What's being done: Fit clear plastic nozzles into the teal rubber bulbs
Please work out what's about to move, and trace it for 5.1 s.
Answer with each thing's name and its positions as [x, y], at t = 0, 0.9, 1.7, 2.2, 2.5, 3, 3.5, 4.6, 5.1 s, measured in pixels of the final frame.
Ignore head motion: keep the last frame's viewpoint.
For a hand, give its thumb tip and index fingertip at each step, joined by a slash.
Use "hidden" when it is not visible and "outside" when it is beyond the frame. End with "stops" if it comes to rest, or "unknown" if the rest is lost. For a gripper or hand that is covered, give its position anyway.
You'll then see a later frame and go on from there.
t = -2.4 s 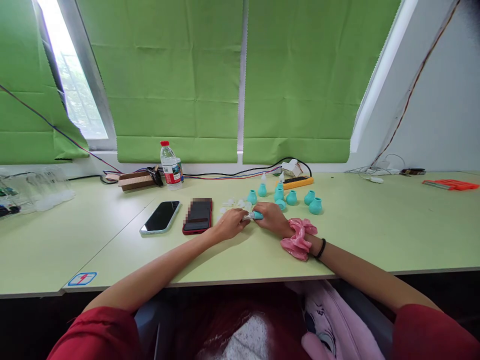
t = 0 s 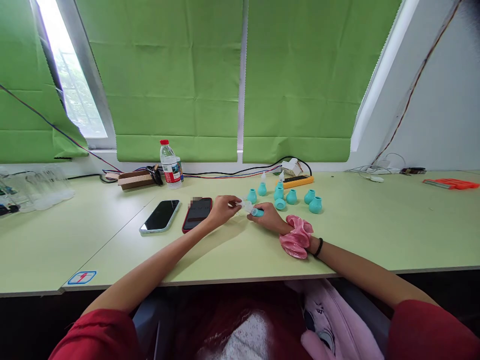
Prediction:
teal rubber bulb: [259, 213] [258, 213] [259, 214] [258, 215] [257, 216] [261, 224] [262, 224] [265, 200] [266, 204]
clear plastic nozzle: [252, 211] [252, 211] [252, 211] [252, 212] [250, 213] [249, 213] [250, 214] [265, 187] [264, 193]
left hand: [241, 207]/[243, 204] [244, 203]/[241, 201] [247, 213]/[246, 207] [246, 216]/[246, 209] [245, 214]/[246, 208] [245, 215]/[247, 209] [246, 215]/[248, 207] [238, 219]/[242, 218] [236, 218]/[245, 216]
right hand: [250, 216]/[252, 218] [250, 216]/[252, 218] [252, 217]/[253, 218] [252, 219]/[255, 221] [248, 221]/[252, 222] [246, 221]/[252, 225] [247, 221]/[252, 224] [262, 192]/[262, 190] [261, 197]/[263, 193]

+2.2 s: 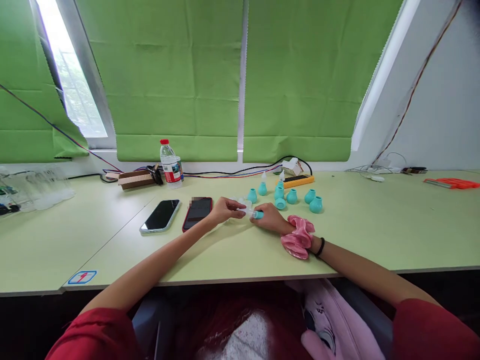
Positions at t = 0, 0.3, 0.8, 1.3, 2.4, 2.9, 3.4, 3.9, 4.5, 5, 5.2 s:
teal rubber bulb: [259, 215] [258, 215] [261, 224] [262, 223] [265, 200] [266, 204] [267, 203] [268, 199] stops
clear plastic nozzle: [252, 212] [251, 212] [249, 213] [250, 213] [266, 187] [265, 192] [270, 190] stops
left hand: [247, 216]/[247, 208] [246, 214]/[246, 207] [245, 215]/[247, 208] [246, 214]/[248, 207] [238, 219]/[243, 218] [237, 218]/[245, 216] [234, 220]/[242, 209] [234, 217]/[242, 211] [234, 216]/[243, 210] [238, 215]/[246, 214] [239, 215]/[247, 215]
right hand: [252, 218]/[255, 221] [248, 220]/[253, 222] [246, 221]/[253, 225] [247, 221]/[252, 224] [262, 191]/[263, 189] [262, 196]/[263, 193] [266, 194]/[268, 184] [266, 194]/[269, 182] [261, 214]/[257, 208] stops

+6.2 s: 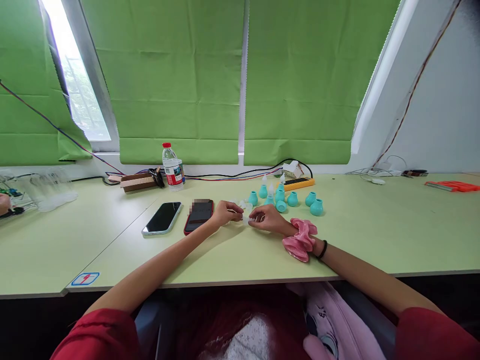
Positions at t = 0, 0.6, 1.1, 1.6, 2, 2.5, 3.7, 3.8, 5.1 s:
left hand: [244, 217]/[242, 214] [246, 219]/[247, 217] [246, 221]/[249, 219] [246, 221]/[249, 216] [245, 220]/[249, 216] [243, 220]/[250, 219] [244, 223]/[251, 223] [244, 223]/[251, 222] [250, 219]/[246, 217]

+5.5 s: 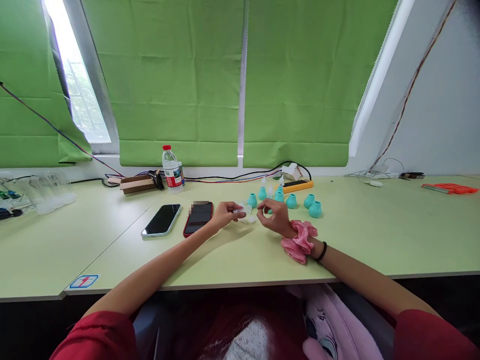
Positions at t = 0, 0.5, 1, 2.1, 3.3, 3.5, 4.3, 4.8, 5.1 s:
teal rubber bulb: [280, 208] [280, 209] [280, 208] [244, 209] [241, 217] stops
clear plastic nozzle: [239, 212] [242, 209] [242, 209] hidden [253, 213] stops
left hand: [247, 214]/[245, 211] [247, 212]/[242, 208] [243, 205]/[246, 206] [242, 202]/[245, 208] [246, 223]/[244, 220] [250, 224]/[249, 221] [253, 225]/[251, 220] [253, 220]/[254, 218] [252, 219]/[252, 219]
right hand: [260, 211]/[259, 212] [279, 198]/[286, 200] [277, 212]/[282, 208] [246, 223]/[246, 203] [251, 212]/[251, 211] [252, 216]/[250, 215] [252, 218]/[254, 218] [250, 213]/[252, 216] [250, 215]/[249, 213]

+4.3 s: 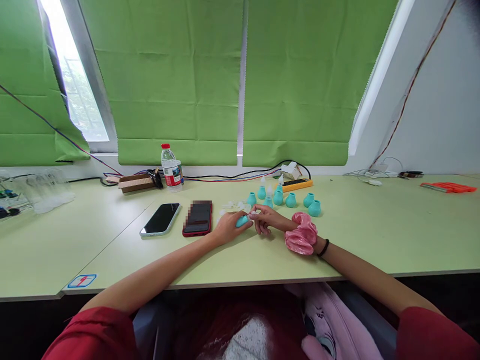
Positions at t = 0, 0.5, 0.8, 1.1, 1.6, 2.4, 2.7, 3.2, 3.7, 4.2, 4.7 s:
left hand: [252, 224]/[250, 219] [253, 219]/[253, 217] [251, 218]/[251, 218] [250, 216]/[249, 221] [251, 217]/[250, 218] [252, 221]/[252, 221] [253, 223]/[247, 225] [253, 218]/[245, 216] [256, 220]/[250, 219] [258, 230]/[250, 228] [251, 213]/[247, 215]
right hand: [251, 217]/[253, 217] [249, 212]/[251, 215] [249, 214]/[248, 212] [251, 214]/[249, 208] [251, 215]/[249, 211] [250, 213]/[257, 222] [250, 213]/[258, 224] [252, 206]/[260, 221] [254, 204]/[259, 220] [255, 206]/[259, 220] [255, 204]/[258, 210]

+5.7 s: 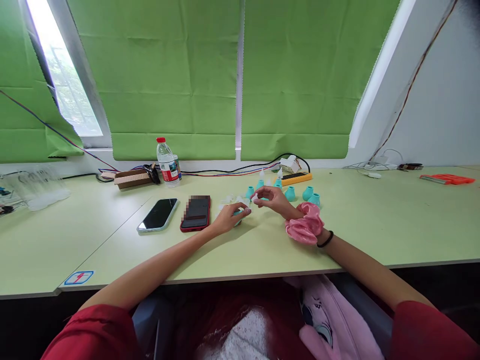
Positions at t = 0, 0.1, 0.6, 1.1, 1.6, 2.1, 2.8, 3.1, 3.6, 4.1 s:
teal rubber bulb: [237, 216] [238, 217] [236, 219] [238, 214] [238, 215] [238, 213] [280, 166] [295, 178] [297, 190] [296, 190]
clear plastic nozzle: [246, 203] [247, 205] [247, 208] [246, 209] [246, 208] [246, 207] [290, 162] [295, 168] [298, 181] [298, 179]
small clear plastic tip: [253, 199] [253, 201] [253, 205] [251, 206] [250, 207] [250, 205] [296, 161] [297, 163] [300, 176] [299, 175]
left hand: [250, 210]/[249, 214] [249, 208]/[249, 214] [250, 213]/[248, 216] [250, 213]/[245, 217] [249, 213]/[246, 209] [249, 212]/[246, 207] [248, 218]/[248, 200] [249, 224]/[250, 210] [240, 218]/[249, 216] [244, 218]/[248, 211]
right hand: [254, 202]/[254, 197] [254, 202]/[255, 199] [257, 207]/[257, 203] [252, 206]/[258, 206] [252, 204]/[254, 206] [252, 203]/[256, 205] [298, 162]/[299, 165] [299, 169]/[301, 169] [301, 175]/[302, 174] [299, 183]/[301, 176]

